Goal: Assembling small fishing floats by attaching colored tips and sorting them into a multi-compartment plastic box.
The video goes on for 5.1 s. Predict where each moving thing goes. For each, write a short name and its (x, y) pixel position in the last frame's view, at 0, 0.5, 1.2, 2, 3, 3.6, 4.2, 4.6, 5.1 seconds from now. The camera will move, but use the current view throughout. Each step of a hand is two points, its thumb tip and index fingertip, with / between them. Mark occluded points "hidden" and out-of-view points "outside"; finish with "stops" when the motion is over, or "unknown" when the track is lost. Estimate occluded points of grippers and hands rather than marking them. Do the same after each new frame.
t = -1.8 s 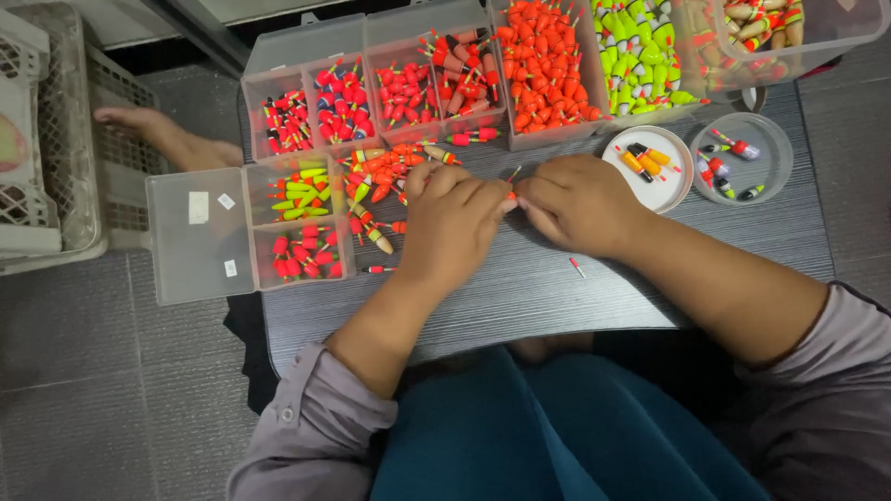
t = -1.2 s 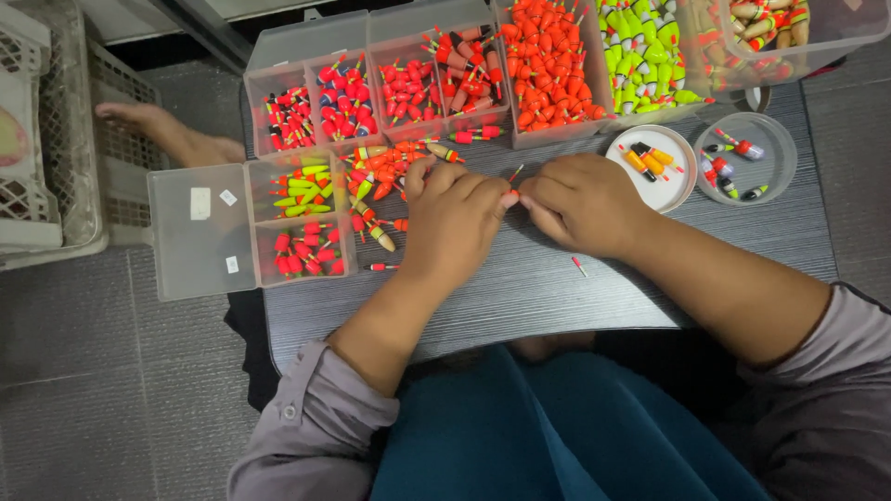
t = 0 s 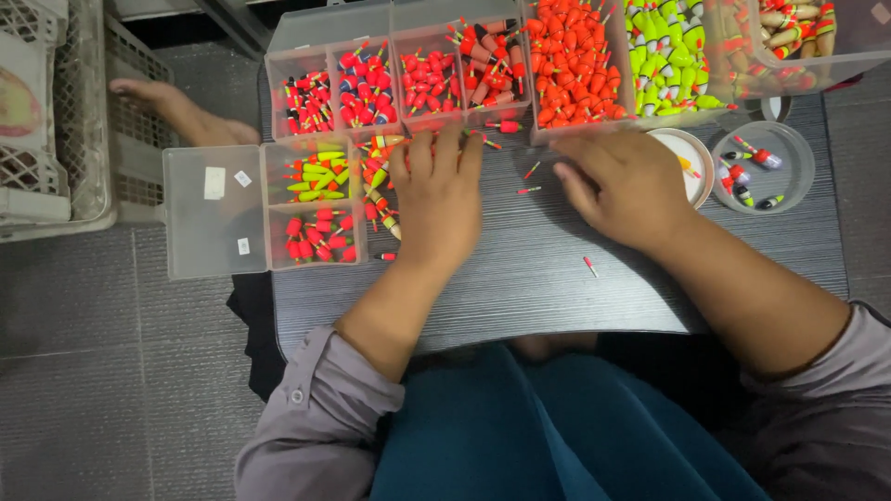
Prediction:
pink-red float: (497, 160) (512, 187) (529, 181) (537, 190) (547, 190) (546, 164) hidden hidden hidden
orange float: (412, 215) (412, 215) (412, 215) (412, 215) (412, 215) (412, 215) (411, 205) (511, 107) (538, 184)
left hand: (467, 161)/(477, 131) (512, 181)/(517, 146) (515, 183)/(512, 177) (520, 197)/(518, 195) (516, 199)/(512, 189) (526, 205)/(517, 178) (489, 192)/(485, 172) (504, 195)/(507, 172) (514, 178)/(519, 165)
right hand: (560, 166)/(557, 142) (536, 184)/(531, 156) (537, 186)/(538, 167) (539, 195)/(543, 177) (561, 192)/(567, 183) (552, 168)/(559, 145) (417, 213)/(428, 202) (510, 117)/(509, 98) (547, 189)/(546, 176)

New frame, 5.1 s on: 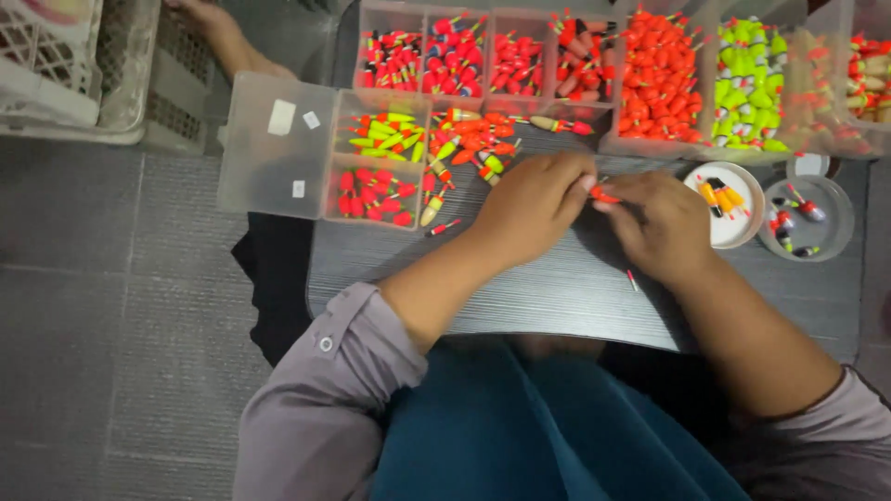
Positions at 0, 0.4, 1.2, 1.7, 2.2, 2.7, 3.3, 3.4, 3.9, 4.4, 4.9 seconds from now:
tan float with orange and yellow bands: (546, 124) (546, 124) (546, 124) (546, 124) (556, 147) (566, 171) (615, 211) (618, 225) (619, 230) (615, 227) (603, 223)
left hand: (590, 185)/(592, 174) (596, 191)/(596, 188) (601, 184)/(595, 182) (612, 185)/(598, 183) (554, 170)/(565, 116) (551, 176)/(560, 153) (605, 217)/(600, 209) (607, 224)/(597, 227) (611, 227)/(600, 228) (615, 233)/(610, 228) (620, 228)/(616, 211)
right hand: (604, 203)/(605, 191) (606, 199)/(613, 182) (623, 181)/(620, 207) (626, 178)/(621, 210) (705, 137)/(732, 112) (607, 194)/(614, 159) (640, 215)/(634, 208) (648, 228)/(639, 229) (648, 235)/(647, 238) (649, 231)/(647, 236) (635, 222)/(639, 232)

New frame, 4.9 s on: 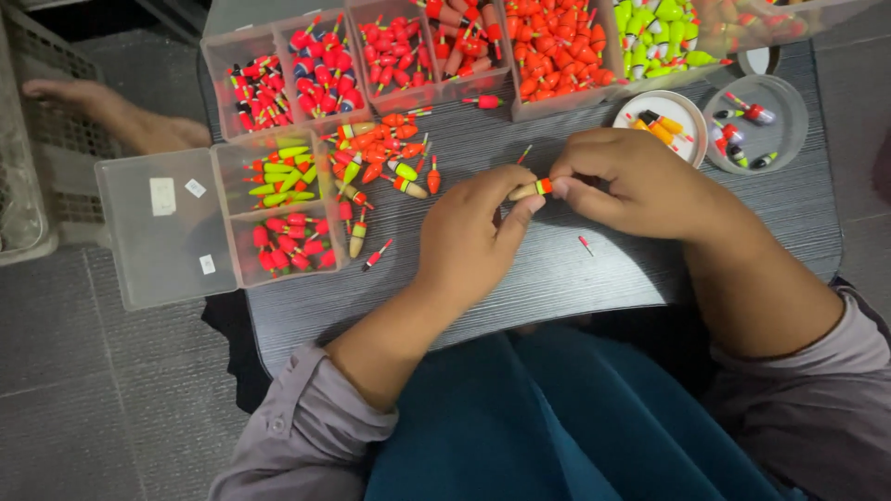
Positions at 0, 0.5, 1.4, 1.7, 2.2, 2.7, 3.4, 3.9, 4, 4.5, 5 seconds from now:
tan float with orange and yellow bands: (532, 188) (653, 74) hidden hidden hidden hidden hidden hidden hidden hidden hidden
tan float with orange and yellow bands: (409, 188) (444, 192) (507, 200) (516, 176) (519, 177) (520, 178) (521, 178) (545, 137) hidden hidden hidden
neon yellow and white float: (404, 170) (404, 170) (404, 170) (404, 170) (404, 170) (404, 170) (404, 170) hidden hidden hidden (430, 157)
left hand: (536, 201)/(530, 180) (468, 193)/(466, 164) (506, 220)/(498, 181) (488, 195)/(493, 202) (489, 189)/(497, 189) (492, 189)/(499, 189) (493, 188)/(499, 191) (478, 181)/(470, 149) (445, 172)/(439, 140) (409, 174)/(405, 132) (428, 174)/(422, 142)
right hand: (555, 187)/(564, 195) (676, 87)/(676, 70) (518, 196)/(508, 182) (530, 176)/(525, 162) (526, 182)/(524, 163) (528, 179)/(527, 170) (523, 186)/(527, 166) (549, 155)/(568, 145) (660, 55)/(679, 69) (744, 2)/outside (556, 148)/(550, 124)

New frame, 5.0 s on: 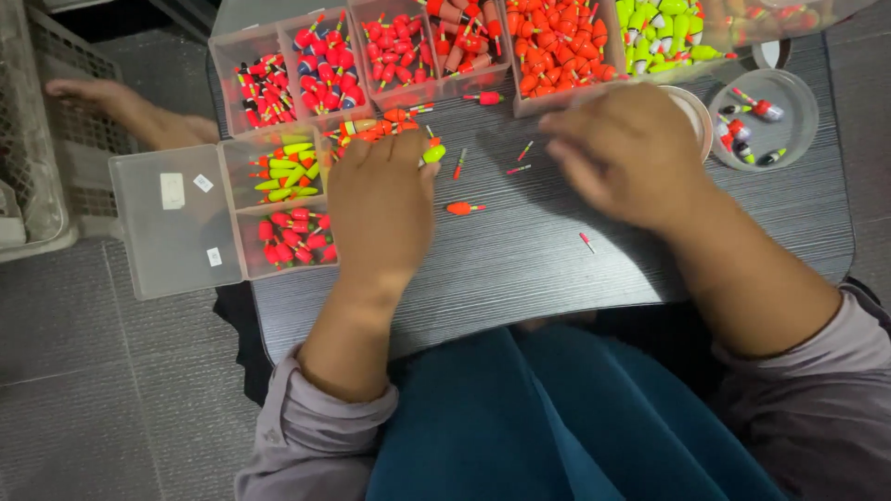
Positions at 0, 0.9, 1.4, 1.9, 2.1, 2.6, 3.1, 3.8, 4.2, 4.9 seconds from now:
orange float: (461, 209) (490, 195) (495, 191) (494, 193) (495, 192) (489, 190) hidden hidden hidden hidden
neon yellow and white float: (433, 154) hidden hidden hidden hidden hidden hidden (498, 186) (520, 148) (532, 136)
left hand: (431, 171)/(424, 140) (490, 203)/(491, 188) (497, 202)/(499, 185) (508, 201)/(502, 182) (503, 197)/(500, 188) (502, 198)/(501, 178) (446, 176)/(431, 149) (503, 204)/(486, 166) (449, 162)/(436, 141) (392, 156)/(385, 131)
right hand: (558, 145)/(552, 121) (509, 196)/(515, 188) (518, 187)/(528, 191) (517, 191)/(531, 192) (518, 191)/(528, 190) (520, 188)/(520, 179) (590, 86)/(603, 57) (515, 191)/(501, 167) (525, 161)/(527, 138) (539, 146)/(547, 126)

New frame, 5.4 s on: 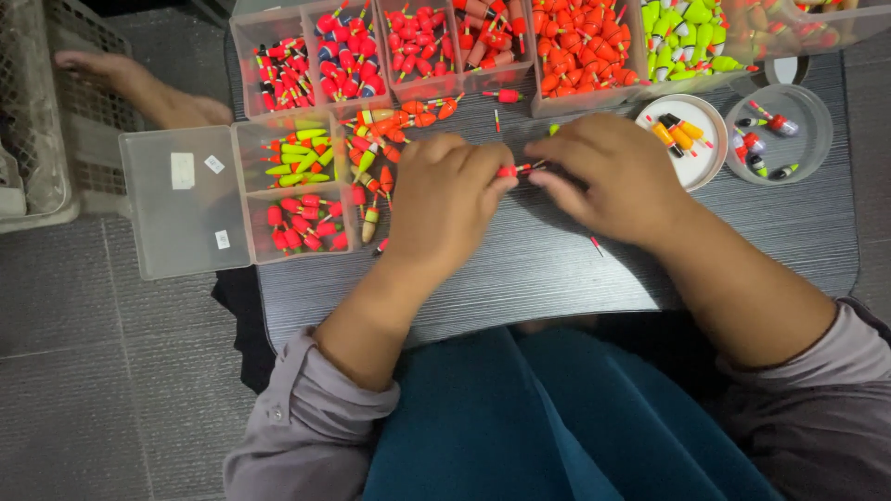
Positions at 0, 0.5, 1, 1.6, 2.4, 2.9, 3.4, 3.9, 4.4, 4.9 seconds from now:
pink-red float: (508, 171) (527, 178) (527, 179) (533, 179) (537, 151) hidden hidden hidden hidden hidden
orange float: (445, 110) (445, 110) (445, 110) (445, 110) (445, 110) (472, 115) (501, 121) (531, 127) (546, 167) (540, 164)
left hand: (512, 182)/(507, 163) (533, 185)/(520, 172) (532, 192)/(527, 167) (523, 190)/(510, 186) (522, 185)/(491, 132) (580, 304)/(602, 306) (564, 289)/(589, 276) (530, 198)/(506, 144) (523, 169)/(526, 190) (516, 170)/(525, 178)
right hand: (537, 174)/(537, 150) (538, 183)/(540, 170) (540, 182)/(538, 171) (558, 184)/(552, 173) (554, 156)/(560, 148) (448, 133)/(433, 105) (496, 129)/(473, 91) (522, 149)/(528, 119) (537, 184)/(541, 155) (532, 174)/(537, 157)

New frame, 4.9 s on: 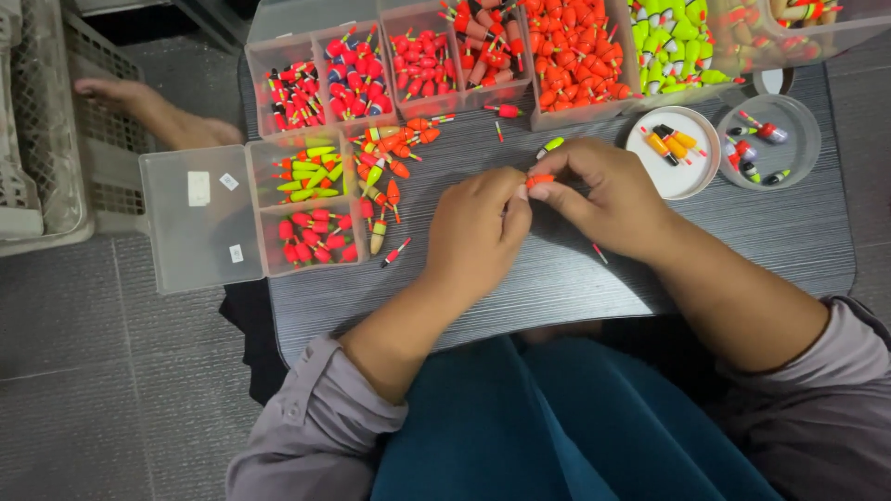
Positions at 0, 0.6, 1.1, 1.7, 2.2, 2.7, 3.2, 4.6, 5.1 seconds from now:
left hand: (519, 188)/(527, 195) (516, 177)/(519, 182) (518, 178)/(523, 180) (523, 179)/(522, 177) (520, 179)/(519, 177) (416, 165)/(418, 140) (490, 162)/(489, 152) (516, 176)/(517, 186) (512, 173)/(514, 188)
right hand: (533, 190)/(538, 174) (529, 193)/(537, 159) (532, 185)/(538, 169) (537, 177)/(540, 177) (529, 187)/(533, 168) (612, 92)/(627, 54) (544, 161)/(541, 122) (526, 188)/(530, 158) (530, 187)/(530, 167)

